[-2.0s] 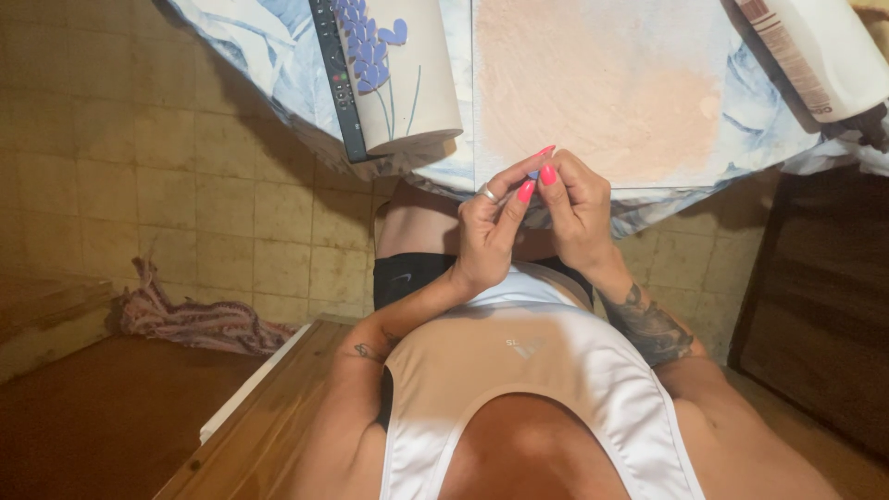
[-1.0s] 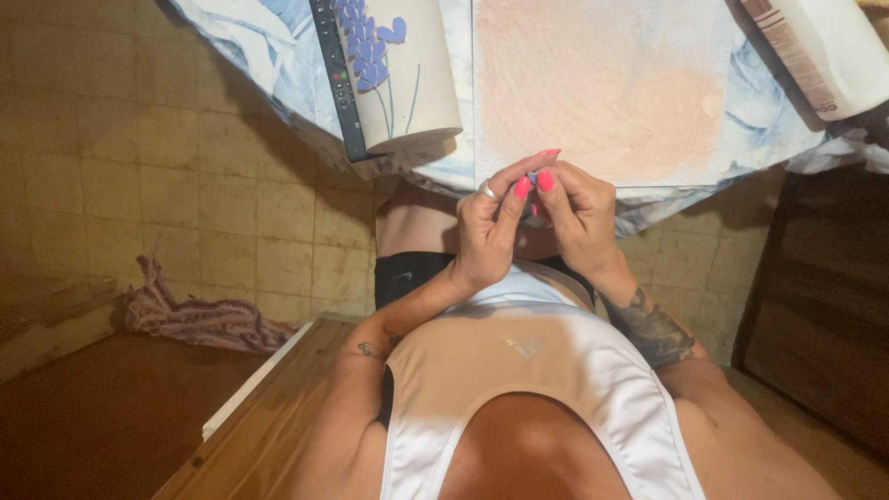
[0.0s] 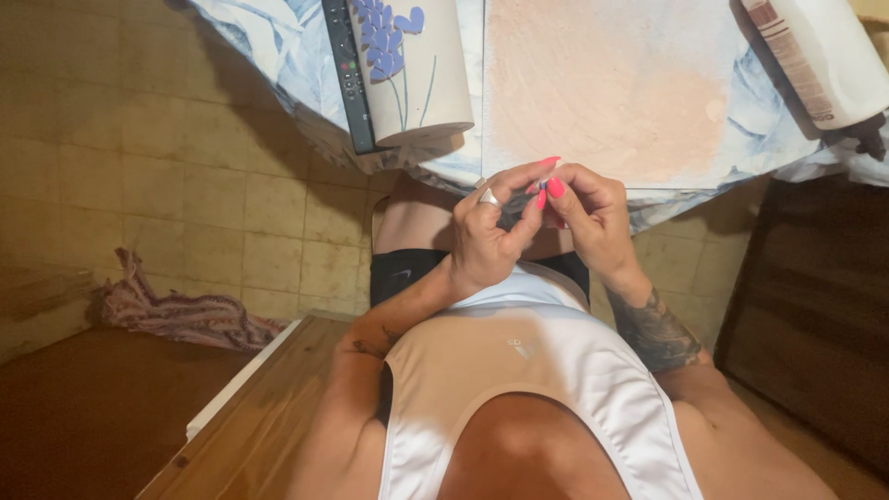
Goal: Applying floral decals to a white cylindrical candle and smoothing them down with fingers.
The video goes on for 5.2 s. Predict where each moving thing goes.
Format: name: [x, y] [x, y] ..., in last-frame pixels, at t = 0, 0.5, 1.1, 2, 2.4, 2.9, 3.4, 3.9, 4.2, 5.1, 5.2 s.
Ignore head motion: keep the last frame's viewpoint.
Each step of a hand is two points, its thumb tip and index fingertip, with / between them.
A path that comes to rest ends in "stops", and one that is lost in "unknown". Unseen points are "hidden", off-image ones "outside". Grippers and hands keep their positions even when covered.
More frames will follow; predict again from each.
small purple petal piece: [543, 185] hidden hidden [566, 175] hidden hidden hidden [588, 86] [596, 85] [617, 82] [633, 80]
left hand: [539, 194]/[546, 165] [521, 217]/[537, 188] [527, 222]/[537, 189] [574, 213]/[576, 152] [527, 222]/[546, 192] [523, 219]/[539, 187] [588, 187]/[605, 120] [584, 97]/[617, 45] [586, 73]/[622, 52] [609, 97]/[635, 54] [621, 104]/[645, 54]
right hand: [548, 179]/[538, 202] [553, 171]/[569, 168] [541, 154]/[549, 156] [575, 167]/[552, 184] [548, 149]/[565, 150] [541, 154]/[553, 142] [597, 139]/[579, 163] [602, 85]/[583, 123] [596, 76]/[584, 120] [632, 78]/[606, 105] [646, 70]/[619, 93]

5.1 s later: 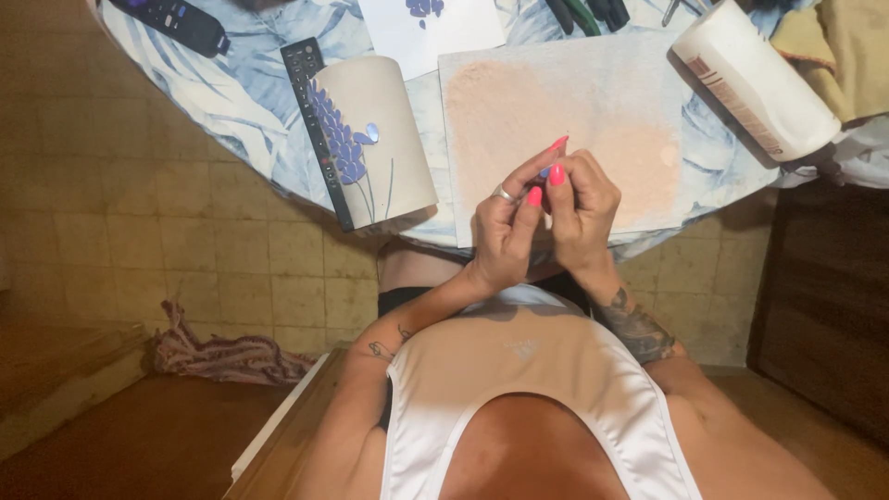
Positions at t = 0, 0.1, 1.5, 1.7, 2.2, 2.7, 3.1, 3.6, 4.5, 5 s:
small purple petal piece: [545, 172] [558, 170] hidden hidden [569, 228] [572, 231] [571, 232] [576, 240] [449, 170] [381, 132]
white glue bottle with dark nozzle: [757, 83] [757, 83] [853, 108] [840, 160] [807, 171] [801, 170] [802, 173] [839, 150] [749, 75] [749, 75]
left hand: [535, 191]/[555, 150] [546, 196]/[562, 151] [554, 211]/[540, 207] [560, 214]/[544, 209] [567, 226]/[556, 222] [570, 233]/[564, 228] [572, 234]/[563, 228] [577, 245]/[564, 238] [442, 220]/[449, 230] [374, 210]/[381, 207]
right hand: [557, 169]/[545, 185] [568, 161]/[554, 174] [844, 152]/[864, 103] [884, 212]/outside [810, 224]/outside [801, 224]/outside [801, 227]/outside [825, 200]/[888, 116] [452, 235]/[452, 229] [392, 126]/[386, 124]

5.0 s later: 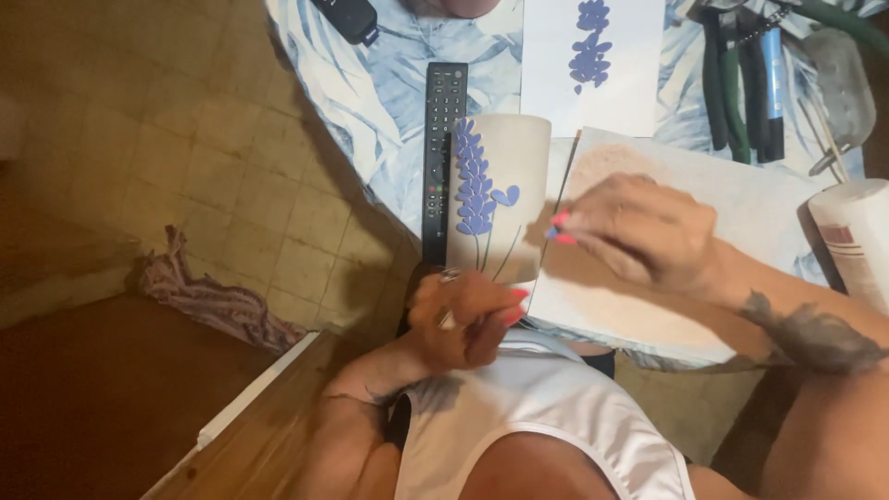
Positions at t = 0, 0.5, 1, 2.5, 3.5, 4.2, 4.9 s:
small purple petal piece: [551, 232] [525, 198] [522, 197] [518, 197] [519, 198] [503, 203] [505, 203]
left hand: [519, 310]/[521, 304] [502, 281]/[495, 234] [514, 275]/[494, 229] [514, 264]/[497, 226] [496, 303]/[457, 244] [488, 293]/[470, 201] [497, 289]/[470, 196]
right hand: [567, 232]/[560, 227] [537, 193]/[534, 194] [533, 189]/[529, 193] [530, 192]/[526, 194] [535, 194]/[532, 201] [500, 214]/[502, 196] [501, 210]/[503, 194]

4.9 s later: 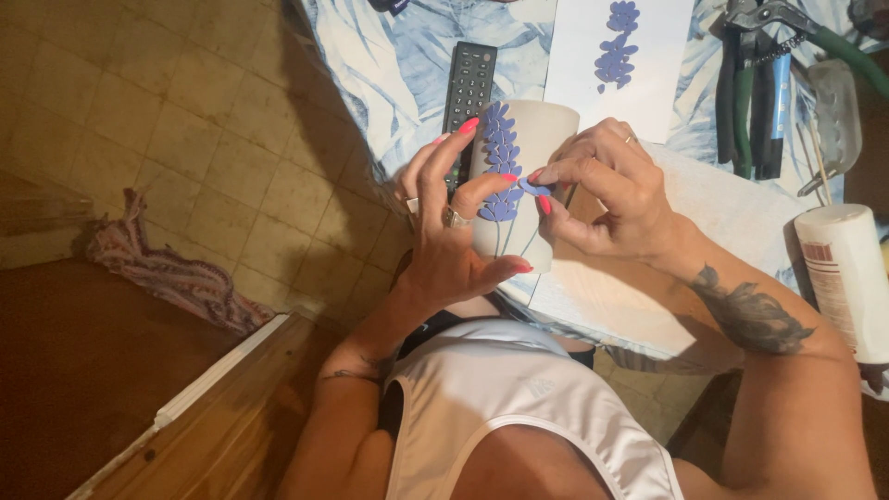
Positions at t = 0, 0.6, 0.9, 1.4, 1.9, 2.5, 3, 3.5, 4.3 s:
left hand: [535, 275]/[511, 179] [507, 274]/[480, 180] [510, 277]/[481, 181] [509, 276]/[482, 179] [507, 273]/[483, 181] [506, 273]/[484, 181] [503, 269]/[482, 179] [500, 268]/[479, 178] [483, 240]/[477, 168]
right hand: [535, 198]/[539, 182] [604, 182]/[615, 160] [584, 190]/[594, 173] [571, 209]/[573, 171] [557, 222]/[556, 163] [560, 218]/[558, 157] [554, 211]/[556, 150] [587, 178]/[583, 126] [661, 95]/[634, 61]

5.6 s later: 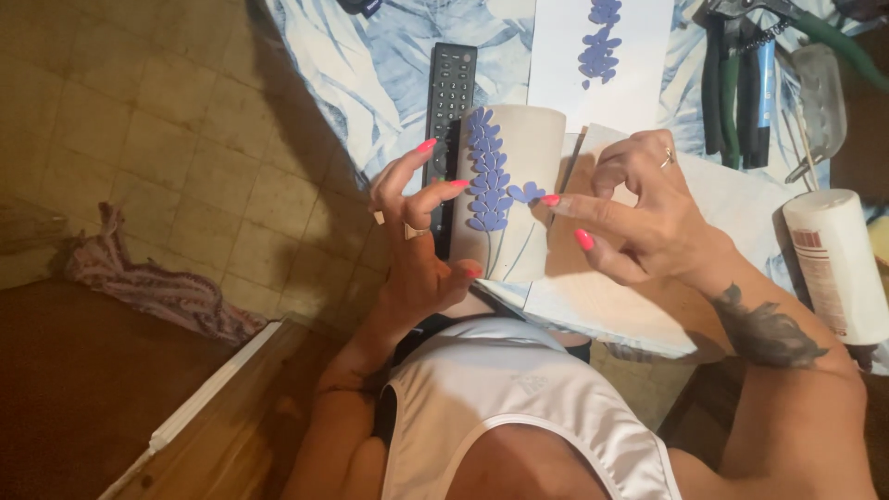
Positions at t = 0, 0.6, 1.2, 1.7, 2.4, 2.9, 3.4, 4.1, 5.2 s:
left hand: [470, 271]/[459, 185] [460, 272]/[453, 186] [460, 267]/[453, 186] [458, 266]/[451, 185] [461, 261]/[454, 181] [460, 259]/[453, 180] [463, 258]/[456, 180] [488, 308]/[488, 202] [508, 308]/[521, 215]
right hand: [587, 223]/[549, 203] [574, 212]/[547, 169] [570, 208]/[543, 165] [569, 202]/[542, 153] [571, 195]/[546, 144] [568, 188]/[545, 140] [568, 189]/[545, 139] [572, 264]/[583, 233] [549, 202]/[560, 189]

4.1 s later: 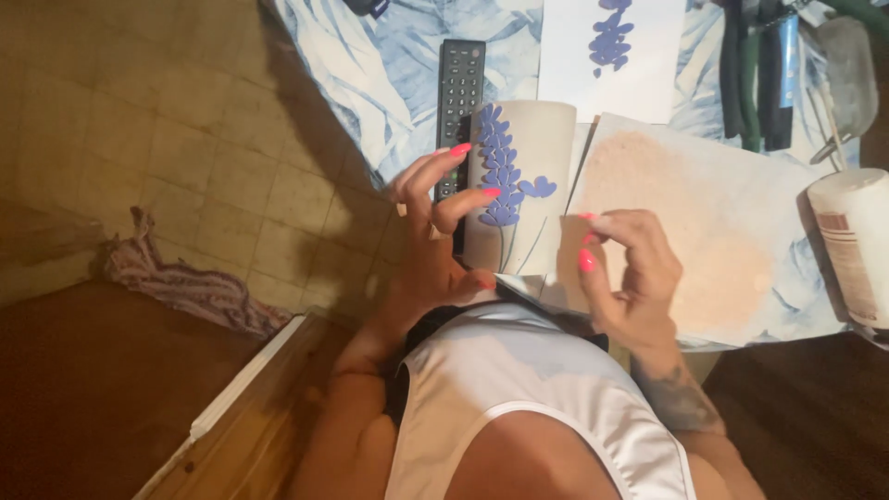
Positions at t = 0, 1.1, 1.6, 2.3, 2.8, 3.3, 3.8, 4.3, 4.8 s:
left hand: [498, 298]/[495, 194] [516, 298]/[528, 205] [515, 299]/[527, 207] [512, 303]/[524, 209] [512, 303]/[522, 205] [510, 305]/[520, 208] stops
right hand: [582, 252]/[592, 220] [557, 190]/[568, 177] [557, 191]/[567, 179] [567, 205]/[566, 195] [567, 206]/[558, 198] [568, 208]/[559, 199] [563, 206]/[562, 193] [550, 196]/[566, 183] [545, 194]/[564, 181]

